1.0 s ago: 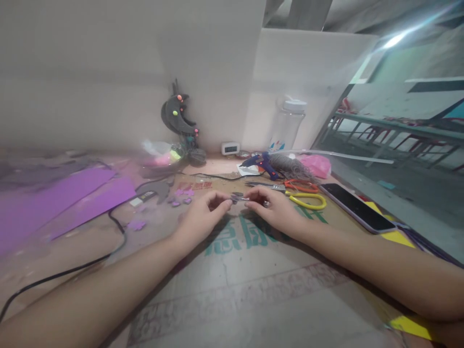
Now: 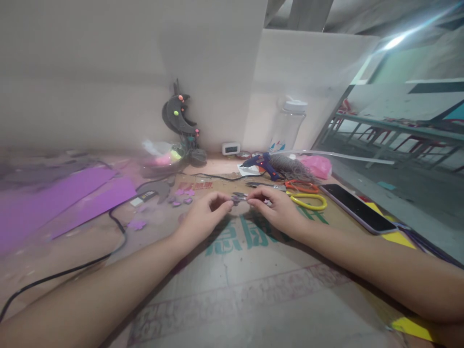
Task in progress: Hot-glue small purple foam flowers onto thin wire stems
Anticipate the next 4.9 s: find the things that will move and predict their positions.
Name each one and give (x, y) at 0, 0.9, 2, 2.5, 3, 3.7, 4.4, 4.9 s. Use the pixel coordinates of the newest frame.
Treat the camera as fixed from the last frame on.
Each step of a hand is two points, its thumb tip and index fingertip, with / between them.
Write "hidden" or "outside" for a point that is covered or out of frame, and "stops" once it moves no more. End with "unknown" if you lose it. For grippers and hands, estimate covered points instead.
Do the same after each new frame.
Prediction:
blue hot glue gun: (261, 162) (260, 161) (272, 171) (267, 192) stops
small foam flower with thin stem: (236, 201) (237, 203) (234, 199) (228, 192) stops
left hand: (233, 202)/(232, 205) (234, 204)/(232, 206) (231, 200)/(228, 204) (225, 193)/(223, 197) stops
right hand: (250, 199)/(249, 202) (271, 172)/(271, 170) (261, 179)/(262, 182) (257, 201)/(257, 200) (256, 202)/(261, 203) (256, 203)/(263, 207) stops

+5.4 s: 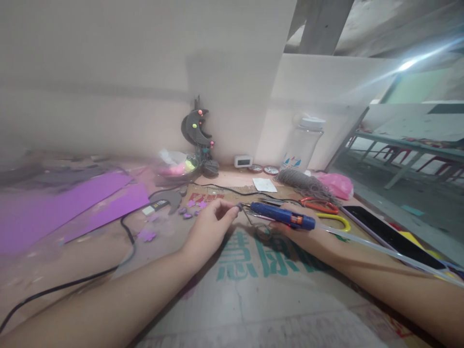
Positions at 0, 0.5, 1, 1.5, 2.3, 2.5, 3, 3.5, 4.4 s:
blue hot glue gun: (282, 215) (290, 184) (287, 177) (273, 178) (272, 178) (272, 179) (270, 175) (270, 178) (274, 180)
small foam flower with thin stem: (241, 207) (244, 211) (246, 213) stops
right hand: (270, 220)/(279, 224) (283, 190)/(281, 202) (286, 181)/(286, 184) (273, 184)/(274, 184) (283, 191)/(282, 181) (274, 186)/(277, 181) (269, 183)/(272, 184) (268, 186)/(275, 185) (257, 227)/(255, 211)

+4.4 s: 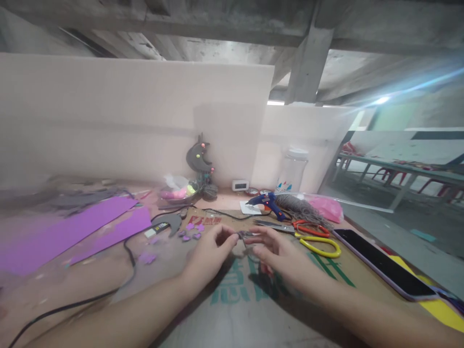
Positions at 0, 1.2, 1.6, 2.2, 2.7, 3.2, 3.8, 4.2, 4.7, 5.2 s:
small foam flower with thin stem: (241, 236) (248, 243) (249, 244) (247, 242) (248, 243) (249, 246) (251, 246) (248, 245) (250, 249) (250, 249)
left hand: (237, 234)/(234, 239) (246, 244)/(242, 247) (246, 245)/(243, 249) (243, 242)/(240, 244) (245, 244)/(241, 246) (247, 246)/(243, 249) (250, 248)/(249, 251) (247, 244)/(245, 250) (250, 249)/(249, 257) (250, 250)/(250, 253)
right hand: (248, 248)/(247, 234) (258, 246)/(254, 241) (257, 248)/(257, 247) (247, 260)/(257, 250) (257, 248)/(256, 243) (258, 243)/(256, 246) (255, 244)/(255, 248) (256, 246)/(254, 239) (256, 245)/(256, 249) (253, 245)/(255, 251)

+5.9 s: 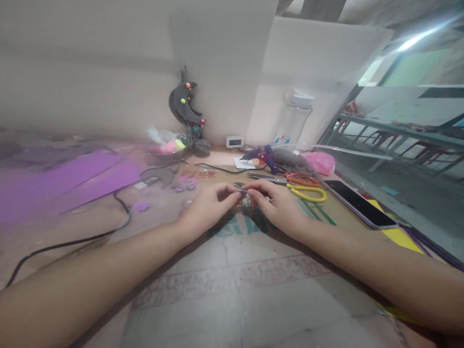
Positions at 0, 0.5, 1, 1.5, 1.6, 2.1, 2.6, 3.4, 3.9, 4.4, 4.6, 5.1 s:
left hand: (242, 195)/(242, 200) (244, 196)/(245, 202) (245, 193)/(244, 195) (243, 192)/(243, 198) (241, 191)/(244, 197) (230, 181)/(228, 193) (235, 188)/(236, 188) (237, 189)/(238, 197) (237, 192)/(238, 192) (237, 193)/(238, 191) (237, 191)/(237, 195) (235, 189)/(236, 181)

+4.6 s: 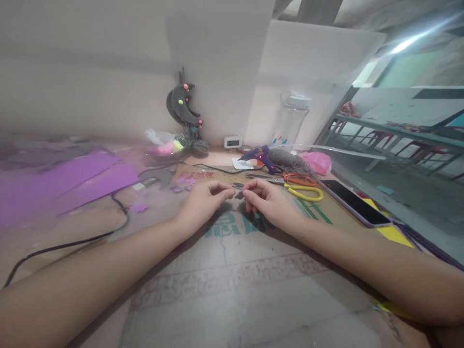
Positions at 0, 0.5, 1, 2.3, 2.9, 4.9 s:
small foam flower with thin stem: (239, 194) (243, 190) (253, 177) (242, 195) (241, 193) (240, 189)
left hand: (235, 191)/(235, 195) (232, 189)/(234, 181) (252, 224)/(253, 218) (240, 194)/(241, 199) (236, 188)/(240, 195) (238, 192)/(236, 195)
right hand: (242, 192)/(244, 195) (245, 186)/(248, 189) (256, 172)/(258, 178) (242, 195)/(245, 196) (243, 194)/(244, 197) unknown

